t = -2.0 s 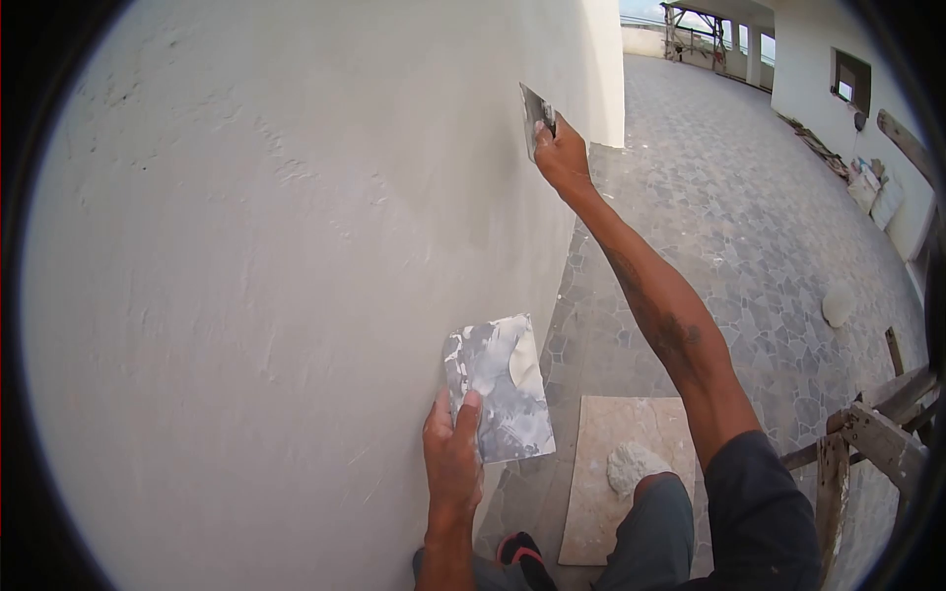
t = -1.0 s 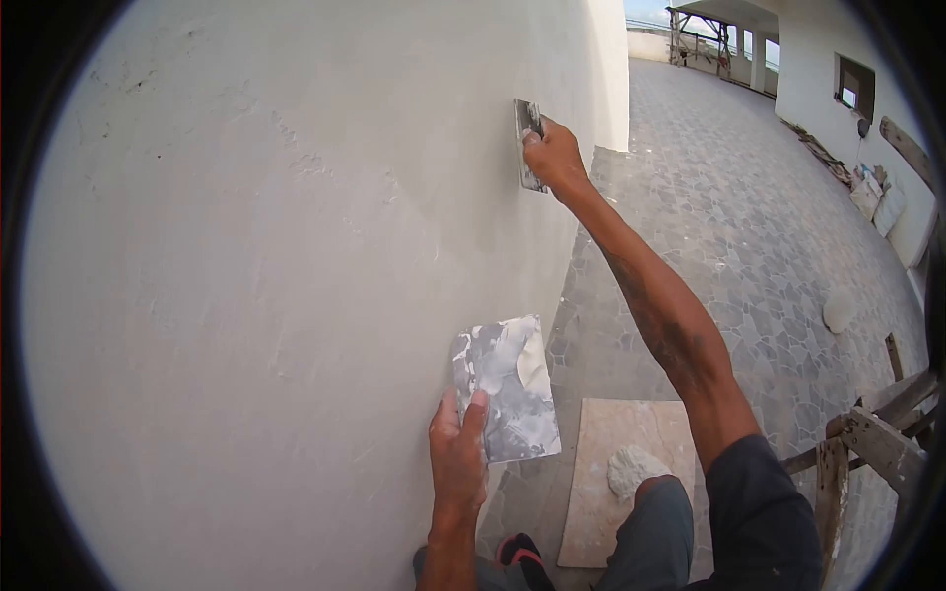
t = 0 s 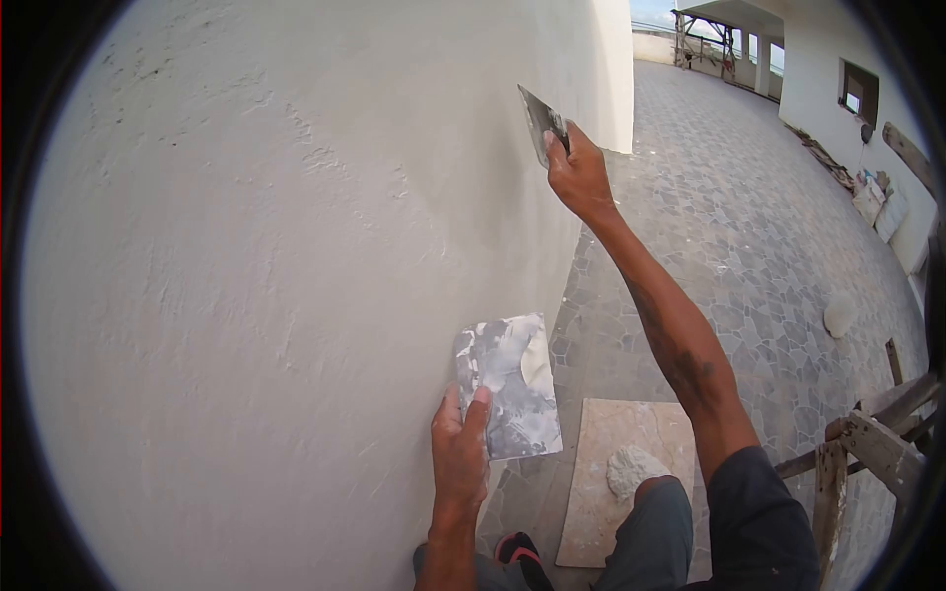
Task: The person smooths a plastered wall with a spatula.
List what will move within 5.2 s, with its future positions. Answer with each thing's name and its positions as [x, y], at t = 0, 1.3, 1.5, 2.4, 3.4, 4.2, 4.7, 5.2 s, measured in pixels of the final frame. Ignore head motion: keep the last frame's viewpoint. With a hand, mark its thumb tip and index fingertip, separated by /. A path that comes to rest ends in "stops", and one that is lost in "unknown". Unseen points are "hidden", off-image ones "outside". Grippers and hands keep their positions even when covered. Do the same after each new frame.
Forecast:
dark metal plastering spatula: [542, 127] [626, 406] [635, 413] [570, 428] [524, 258] [502, 252] [522, 251] [505, 255]
plaster-smeared silver scraper blade: [508, 389] [500, 391] [504, 389] [499, 393] [458, 399] [469, 395] stops
left hand: [482, 390]/[488, 375] [481, 381]/[478, 379] [482, 378]/[481, 376] [475, 380]/[491, 380] [438, 414]/[430, 408] [440, 417]/[436, 410] stops
right hand: [549, 133]/[548, 125] [634, 407]/[626, 400] [645, 420]/[638, 410] [597, 450]/[570, 418] [524, 254]/[524, 257] [500, 262]/[501, 247] [520, 245]/[521, 246] [505, 257]/[507, 249]

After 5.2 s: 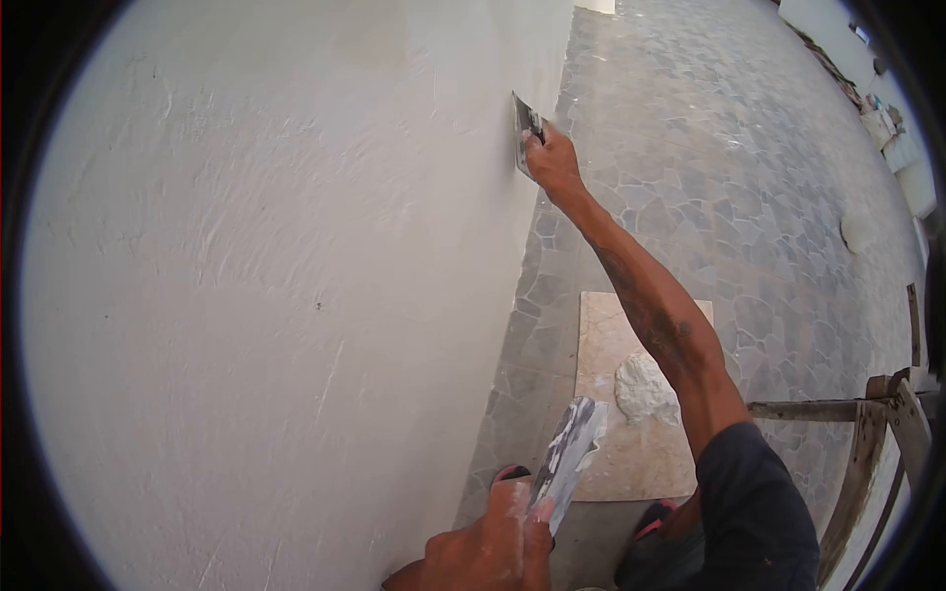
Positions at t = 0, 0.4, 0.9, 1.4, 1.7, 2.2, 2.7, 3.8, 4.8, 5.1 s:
dark metal plastering spatula: [526, 130] [540, 144] [532, 145] [538, 113] [531, 115] [619, 209] [818, 584] [845, 502] [816, 523] [808, 527]
plaster-smeared silver scraper blade: [569, 458] [581, 460] [572, 466] [561, 472] [570, 479] [526, 485] [799, 502] [783, 498] [738, 465] [733, 494]
left hand: [531, 515]/[511, 488] [543, 519]/[524, 491] [539, 527]/[520, 494] [528, 533]/[508, 502] [530, 537]/[510, 505] [489, 507]/[461, 469] [758, 557]/[771, 495] [787, 508]/[774, 472] [744, 478]/[724, 431] [741, 517]/[703, 436]
right hand: [529, 134]/[527, 120] [543, 146]/[542, 150] [535, 141]/[531, 137] [538, 103]/[535, 107] [531, 115]/[529, 105] [644, 206]/[612, 185] outside [877, 488]/[861, 457] [842, 512]/[831, 478] [836, 514]/[822, 483]

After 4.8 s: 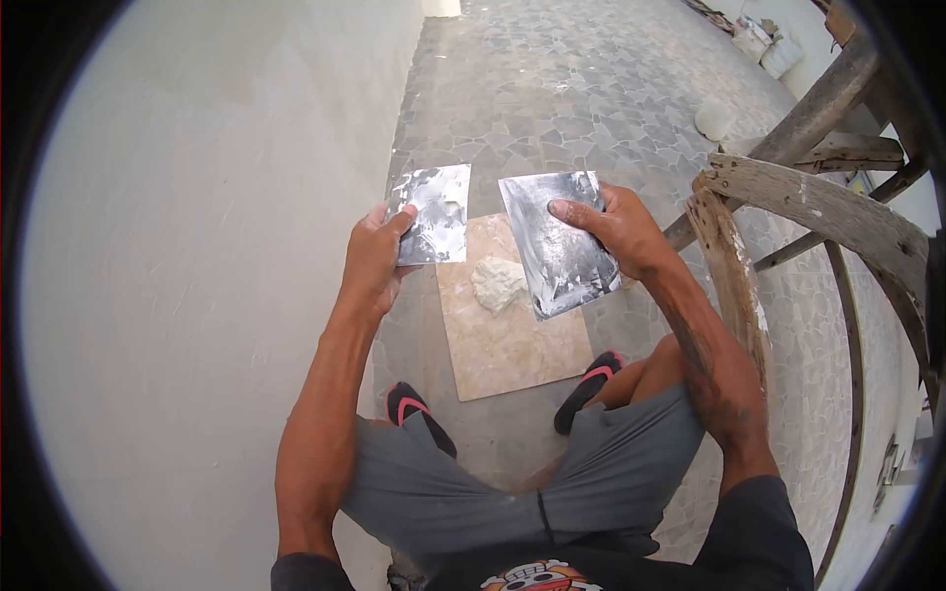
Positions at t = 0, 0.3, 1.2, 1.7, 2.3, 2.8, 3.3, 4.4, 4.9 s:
dark metal plastering spatula: [562, 242] [550, 246] [529, 262] [525, 250] [513, 255] [511, 258] [514, 264] [520, 271] [518, 274]
plaster-smeared silver scraper blade: [430, 216] [427, 228] [427, 237] [417, 235] [425, 243] [419, 240] [413, 235] [443, 258] [441, 245]
left hand: [414, 208]/[413, 202] [409, 221]/[382, 199] [409, 227]/[404, 217] [396, 226]/[386, 211] [404, 236]/[398, 219] [397, 234]/[394, 219] [388, 232]/[387, 218] [442, 250]/[455, 256] [450, 252]/[457, 257]
right hand: [555, 209]/[552, 206] [543, 210]/[539, 211] [515, 234]/[523, 232] [514, 219]/[521, 219] [498, 226]/[512, 227] [496, 232]/[510, 231] [500, 240]/[512, 239] [499, 230]/[518, 231] [492, 234]/[518, 233]

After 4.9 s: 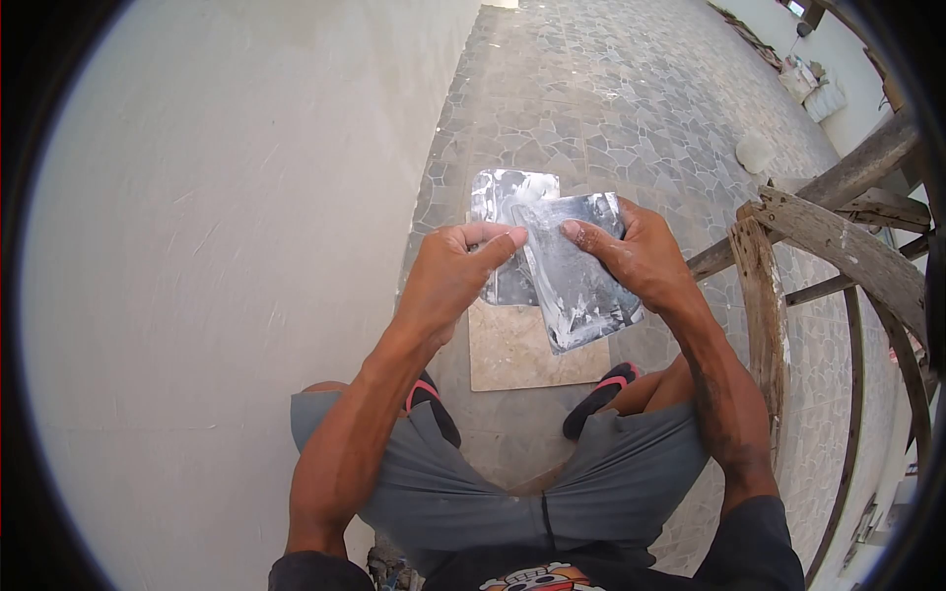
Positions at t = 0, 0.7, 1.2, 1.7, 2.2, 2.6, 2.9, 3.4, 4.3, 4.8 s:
dark metal plastering spatula: [581, 269] [584, 265] [579, 259] [585, 254] [590, 258] [602, 251] [605, 250] [609, 240] [595, 264] [604, 249]
plaster-smeared silver scraper blade: [508, 226] [514, 229] [507, 239] [512, 248] [519, 251] [529, 244] [531, 242] [537, 246] [512, 238] [529, 246]
left hand: [521, 234]/[521, 242] [524, 241]/[523, 246] [501, 246]/[517, 215] [512, 259]/[528, 225] [510, 261]/[533, 201] [509, 261]/[547, 206] [508, 263]/[544, 219] [511, 268]/[546, 224] [490, 251]/[518, 196] [503, 269]/[543, 211]
right hand: [566, 224]/[584, 229] [573, 218]/[585, 222] [584, 209]/[588, 213] [592, 203]/[594, 208] [595, 205]/[592, 212] [610, 197]/[599, 207] [614, 197]/[603, 207] [619, 189]/[608, 199] [601, 207]/[590, 217] [615, 193]/[603, 201]

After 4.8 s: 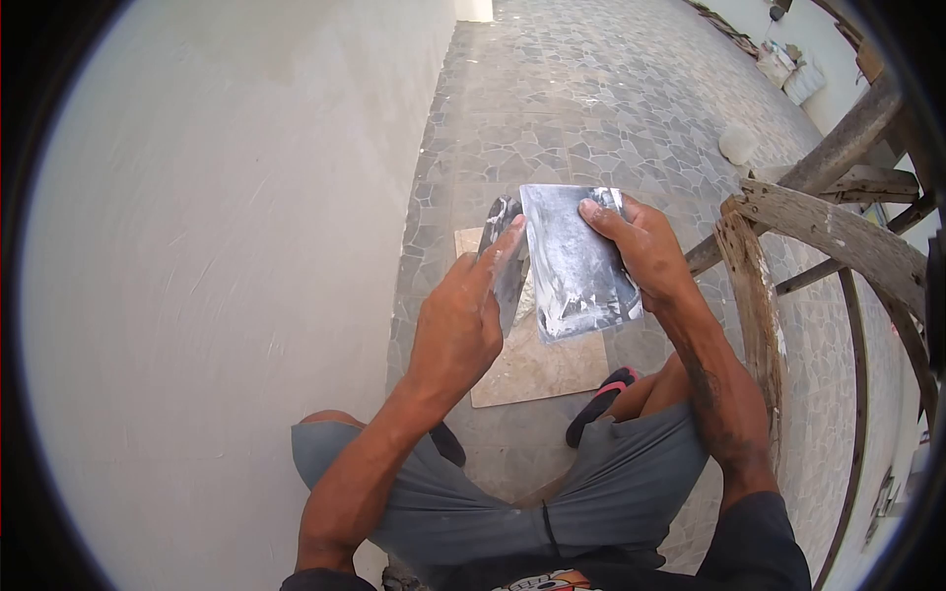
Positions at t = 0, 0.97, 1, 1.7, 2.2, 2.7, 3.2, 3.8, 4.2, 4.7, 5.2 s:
dark metal plastering spatula: [581, 262] [589, 243] [590, 242] [584, 245] [588, 240] [589, 239] [596, 232] [579, 251] [576, 256] [575, 262] [577, 264]
plaster-smeared silver scraper blade: [506, 266] [521, 276] [521, 276] [521, 286] [526, 289] [530, 294] [537, 300] [522, 293] [525, 284] [528, 273] [521, 261]
left hand: [482, 290]/[516, 230] [489, 304]/[532, 246] [489, 305]/[532, 247] [498, 307]/[529, 243] [505, 311]/[533, 245] [508, 314]/[535, 246] [511, 322]/[541, 250] [507, 311]/[525, 243] [509, 304]/[522, 234] [510, 280]/[521, 204] [494, 274]/[498, 203]
right hand: [586, 205]/[577, 214] [602, 191]/[590, 202] [602, 191]/[590, 201] [596, 193]/[584, 202] [602, 190]/[591, 196] [603, 188]/[591, 196] [612, 183]/[599, 191] [592, 200]/[580, 206] [588, 205]/[578, 216] [586, 210]/[579, 219] [585, 213]/[579, 223]

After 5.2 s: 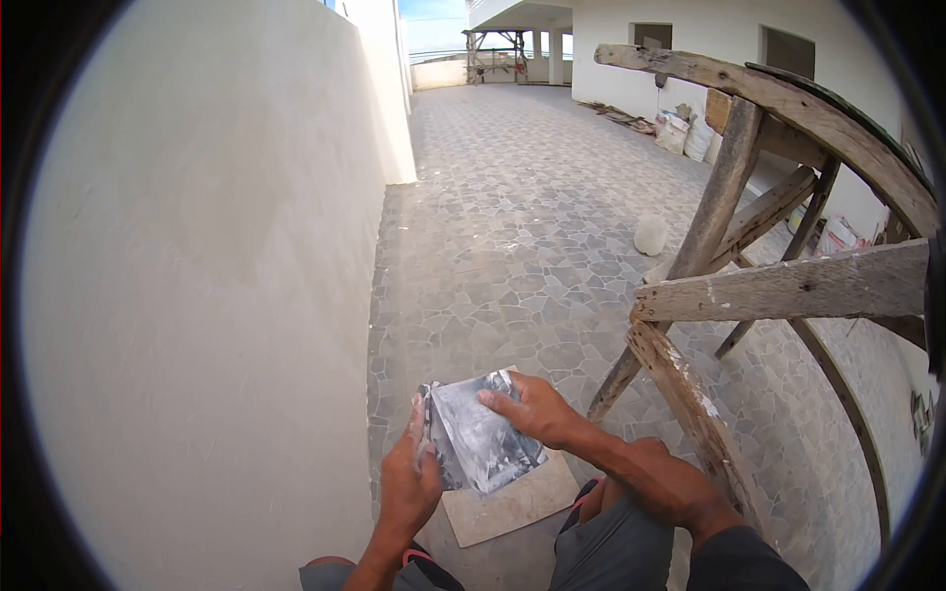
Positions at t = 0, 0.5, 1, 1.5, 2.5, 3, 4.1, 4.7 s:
dark metal plastering spatula: [488, 430] [491, 424] [501, 404] [527, 367] [518, 395] [557, 209] [529, 34] [548, 41]
plaster-smeared silver scraper blade: [440, 442] [430, 442] [429, 453] [445, 493] [453, 412] [453, 412] hidden hidden
left hand: [428, 452]/[419, 402] [423, 456]/[400, 400] [419, 462]/[393, 415] [431, 491]/[428, 485] [432, 391]/[437, 401] [402, 327]/[393, 334] [519, 29]/[520, 35] [542, 39]/[542, 43]
right hand: [482, 395]/[486, 398] [489, 387]/[490, 392] [504, 369]/[504, 372] [538, 349]/[537, 343] [523, 383]/[520, 391] [562, 200]/[564, 212] [530, 30]/[534, 37] [549, 39]/[551, 42]

